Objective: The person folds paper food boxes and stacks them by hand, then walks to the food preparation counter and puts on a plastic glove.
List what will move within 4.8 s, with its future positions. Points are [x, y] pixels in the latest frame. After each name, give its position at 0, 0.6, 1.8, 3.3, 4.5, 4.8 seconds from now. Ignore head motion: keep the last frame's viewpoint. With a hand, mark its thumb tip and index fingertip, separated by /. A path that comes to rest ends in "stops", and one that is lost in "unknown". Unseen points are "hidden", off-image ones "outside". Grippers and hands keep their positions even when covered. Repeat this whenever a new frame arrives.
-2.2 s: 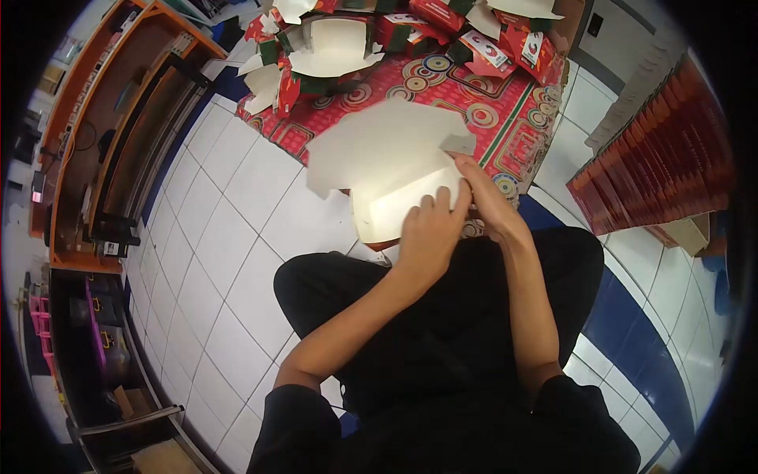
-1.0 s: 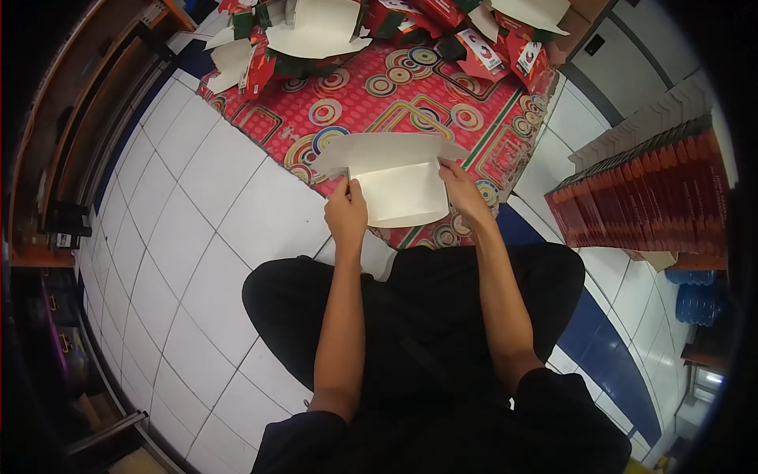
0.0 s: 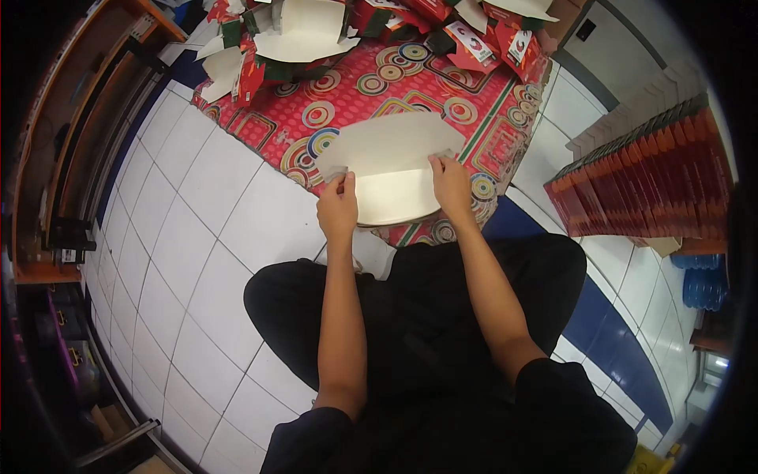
stack of nested paper food boxes: [391, 178] [393, 186] [395, 237] [385, 190] [392, 174] [376, 173]
red and green paper food box: [296, 71] [296, 71] [398, 157] hidden hidden hidden
red and green paper food box: [467, 47] [467, 47] [467, 47] [467, 47] [422, 74] [401, 89]
left hand: [350, 175]/[346, 178] [297, 104]/[290, 86] [353, 187]/[345, 197] [350, 196]/[344, 184] [345, 185]/[339, 178] [329, 189]/[324, 182]
right hand: [434, 156]/[437, 165] [447, 161]/[455, 179] [430, 184]/[417, 191] [435, 164]/[434, 172] [460, 63]/[460, 60] [439, 113]/[443, 104]

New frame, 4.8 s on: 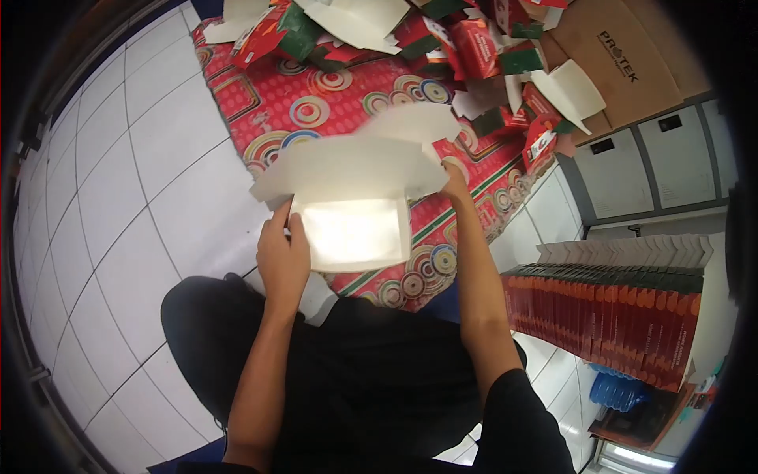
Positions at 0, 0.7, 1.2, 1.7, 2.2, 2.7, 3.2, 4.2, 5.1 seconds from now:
stack of nested paper food boxes: [352, 213] [355, 210] [381, 216] [380, 224] [377, 234] [377, 233] [376, 241] [395, 243] [385, 227]
red and green paper food box: [409, 126] [433, 267] hidden hidden hidden hidden hidden hidden hidden
red and green paper food box: [566, 95] [566, 95] [566, 95] [566, 95] [566, 95] [566, 95] [591, 101] [396, 236] hidden
left hand: [295, 215]/[292, 202] [318, 225]/[314, 207] [318, 224]/[318, 213] [315, 227]/[315, 209] [320, 224]/[317, 211] [317, 223]/[316, 211] [274, 216]/[293, 228] [330, 262]/[323, 225] [329, 246]/[321, 220]
right hand: [433, 168]/[440, 160] [505, 242]/[494, 221] [442, 227]/[440, 212] [438, 233]/[431, 217] [441, 224]/[436, 219] [505, 195]/[500, 196] [553, 84]/[558, 80] [469, 264]/[466, 237] [452, 232]/[441, 214]

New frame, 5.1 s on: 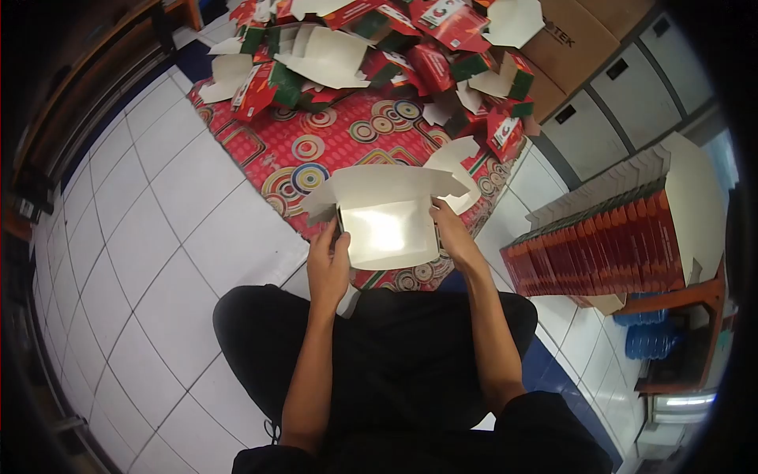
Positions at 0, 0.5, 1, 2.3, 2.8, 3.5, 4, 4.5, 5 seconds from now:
stack of nested paper food boxes: [386, 220] [382, 223] [384, 216] [396, 220] [398, 213] [401, 207] stops
red and green paper food box: [456, 169] [455, 173] [483, 161] hidden hidden hidden hidden hidden hidden
left hand: [345, 234]/[336, 220] [350, 232]/[338, 219] [348, 226]/[336, 213] [347, 232]/[339, 211] [342, 244]/[338, 223] [267, 423]/[244, 424] [294, 424]/[290, 415] unknown
right hand: [434, 208]/[426, 199] [466, 190]/[463, 192] [510, 175]/[519, 174] [444, 203]/[433, 195] [426, 189]/[431, 192] [99, 172]/[108, 145] [124, 310]/[133, 290] unknown

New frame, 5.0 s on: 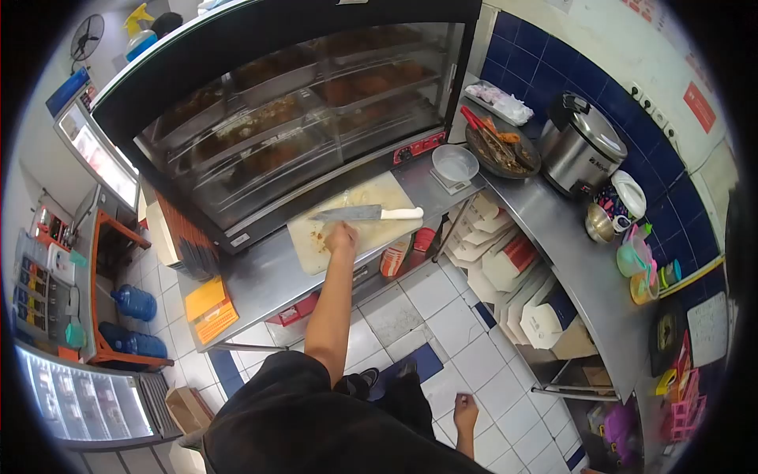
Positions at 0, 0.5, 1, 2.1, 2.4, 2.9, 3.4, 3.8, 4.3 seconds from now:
clear plastic glove: [341, 219] [358, 260] [218, 299] hidden hidden hidden hidden hidden hidden
red and white paper food box: hidden hidden hidden hidden [131, 190] [244, 174] [566, 217] hidden hidden
gray cooler box lid: hidden hidden hidden hidden hidden hidden hidden [345, 257] [314, 230]
left hand: [335, 212]/[341, 223] [388, 277]/[387, 261] [187, 315]/[202, 276] [174, 270]/[175, 270] [180, 288]/[180, 287] [201, 310]/[199, 311] [366, 294]/[364, 292] [393, 239]/[391, 233] [379, 233]/[380, 224]
right hand: [460, 395]/[460, 396] [383, 269]/[385, 258] [267, 326]/[266, 322] [147, 208]/[149, 206] [119, 207]/[118, 203] [246, 188]/[240, 197] [558, 236]/[557, 226] [530, 275]/[535, 268] [454, 309]/[456, 305]

